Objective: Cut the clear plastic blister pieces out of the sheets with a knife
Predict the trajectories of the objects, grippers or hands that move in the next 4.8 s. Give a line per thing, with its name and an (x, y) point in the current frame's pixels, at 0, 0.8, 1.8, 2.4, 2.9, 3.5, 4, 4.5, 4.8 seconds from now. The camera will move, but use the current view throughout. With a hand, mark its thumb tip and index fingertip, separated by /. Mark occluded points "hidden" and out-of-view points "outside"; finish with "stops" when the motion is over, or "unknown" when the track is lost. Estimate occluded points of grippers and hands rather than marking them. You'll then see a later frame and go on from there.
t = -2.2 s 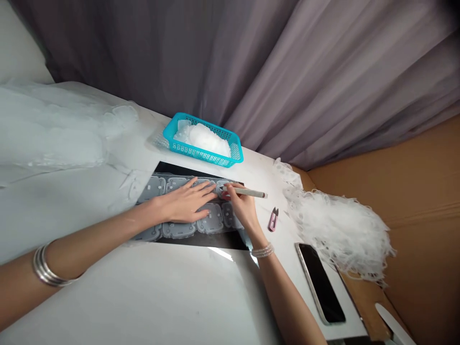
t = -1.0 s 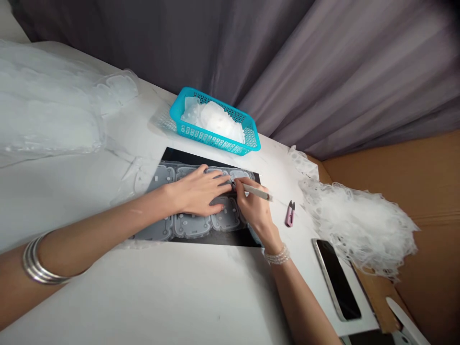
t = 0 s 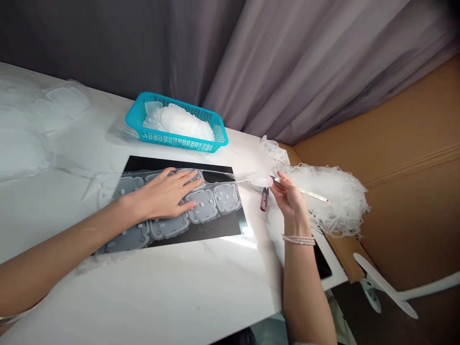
white craft knife: (300, 190) (250, 201) (261, 196) (247, 224) (278, 227) (338, 233) (248, 215) (240, 214) (242, 224)
clear plastic blister piece: (260, 179) (208, 188) (203, 183) (204, 183) (196, 173) hidden hidden hidden hidden
left hand: (195, 200)/(203, 180) (226, 189)/(223, 190) (203, 161)/(216, 165) (196, 164)/(213, 172) (192, 160)/(203, 158) (191, 161)/(200, 144) (204, 216)/(217, 203) stops
right hand: (283, 169)/(280, 169) (228, 182)/(243, 187) (226, 184)/(243, 188) (225, 182)/(240, 197) unknown

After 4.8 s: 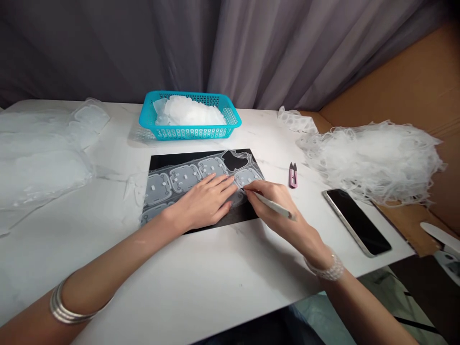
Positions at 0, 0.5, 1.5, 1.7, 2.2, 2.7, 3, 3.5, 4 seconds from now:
white craft knife: (272, 204) (261, 215) (345, 205) (369, 191) (281, 196) (267, 199) (292, 192) (290, 200) (289, 190)
clear plastic blister piece: (247, 177) (246, 175) (256, 173) (229, 196) (227, 186) (227, 184) (227, 182) (225, 181) (249, 192)
left hand: (232, 202)/(241, 190) (233, 202)/(241, 188) (241, 156)/(252, 182) (248, 169)/(252, 178) (242, 190)/(242, 174) (239, 186)/(244, 168) (239, 183)/(238, 165) (240, 184)/(240, 168) (277, 198)/(267, 168)
right hand: (249, 194)/(242, 195) (241, 190)/(231, 187) (296, 172)/(279, 159) (328, 145)/(272, 166) (245, 181)/(265, 182) (248, 177)/(262, 181) (248, 179)/(270, 183) (247, 183)/(270, 185) (268, 176)/(281, 181)

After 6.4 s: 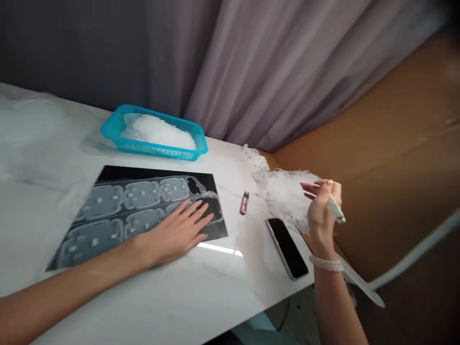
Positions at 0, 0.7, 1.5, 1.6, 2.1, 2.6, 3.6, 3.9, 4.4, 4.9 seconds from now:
white craft knife: hidden (232, 183) (211, 218) (210, 220) (207, 234) (188, 253) (260, 202) (211, 209) (249, 208) (230, 213)
clear plastic blister sheet: (133, 217) (142, 211) (142, 208) (142, 208) (142, 208) (142, 208) (127, 210) (124, 208) stops
clear plastic blister piece: (180, 210) (180, 210) (180, 210) (180, 210) (180, 210) (186, 201) (202, 192) (154, 201) (166, 201) (170, 205)
left hand: (204, 234)/(212, 216) (171, 235)/(187, 212) (172, 232)/(180, 215) (172, 232)/(180, 215) (173, 231)/(179, 212) (172, 232)/(180, 214) (163, 196)/(177, 199) (139, 173)/(176, 189) (140, 173)/(177, 188) (144, 177)/(180, 191)

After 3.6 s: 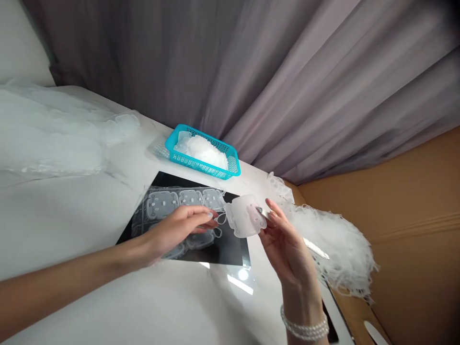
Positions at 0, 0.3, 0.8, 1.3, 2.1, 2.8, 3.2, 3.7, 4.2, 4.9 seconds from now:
white craft knife: (305, 241) (262, 236) (291, 244) (273, 245) (271, 244) (274, 256) (256, 241) (246, 168) (232, 206) (222, 208)
clear plastic blister piece: (244, 216) (209, 215) (214, 216) (217, 220) (217, 222) (209, 218) (208, 226) hidden hidden hidden
left hand: (213, 211)/(218, 216) (200, 187)/(221, 207) (200, 188)/(221, 206) (202, 191)/(222, 209) (203, 194)/(222, 211) (193, 194)/(213, 207) (201, 205)/(217, 219) (213, 270)/(225, 257) (190, 221)/(204, 208) (190, 222)/(204, 208)
right hand: (271, 211)/(269, 200) (262, 204)/(231, 200) (277, 207)/(268, 226) (239, 218)/(251, 232) (235, 220)/(251, 231) (245, 217)/(253, 236) (226, 223)/(241, 228) (244, 152)/(250, 160) (213, 192)/(212, 192) (208, 199)/(203, 207)

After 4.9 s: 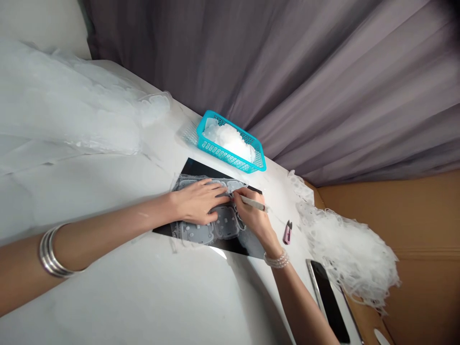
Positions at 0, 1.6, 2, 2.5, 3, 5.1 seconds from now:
white craft knife: (252, 202) (330, 225) (348, 264) (346, 258) (326, 250) (262, 163)
clear plastic blister sheet: (206, 211) (217, 220) (206, 213) stops
clear plastic blister piece: (236, 189) (276, 198) (244, 199) (244, 207) (248, 214) hidden
left hand: (218, 212)/(230, 200) (258, 196)/(252, 195) (241, 178)/(252, 192) (250, 195)/(257, 197) (253, 201)/(262, 204) (224, 139)/(227, 143)
right hand: (237, 192)/(231, 198) (310, 203)/(304, 194) (347, 229)/(281, 204) (332, 215)/(298, 225) (283, 215)/(295, 235) (258, 146)/(264, 155)

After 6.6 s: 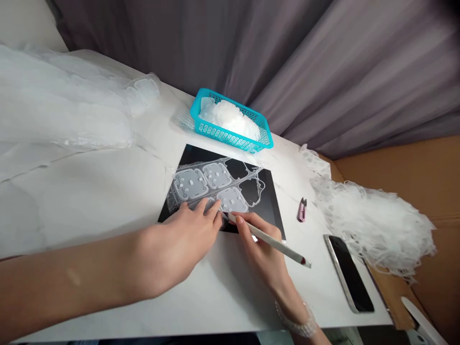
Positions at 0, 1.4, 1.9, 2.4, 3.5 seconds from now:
white craft knife: (270, 240) (203, 239) (336, 197) (347, 201) (302, 244)
clear plastic blister sheet: (212, 192) (212, 192) (212, 191) hidden (220, 202)
clear plastic blister piece: (232, 201) (233, 199) (272, 190) (276, 192) (234, 185)
left hand: (188, 242)/(221, 215) (189, 241)/(217, 213) (176, 246)/(217, 220) unknown
right hand: (237, 216)/(230, 218) (218, 212)/(215, 213) (291, 191)/(289, 187) (311, 186)/(303, 178) (271, 187)/(254, 189)

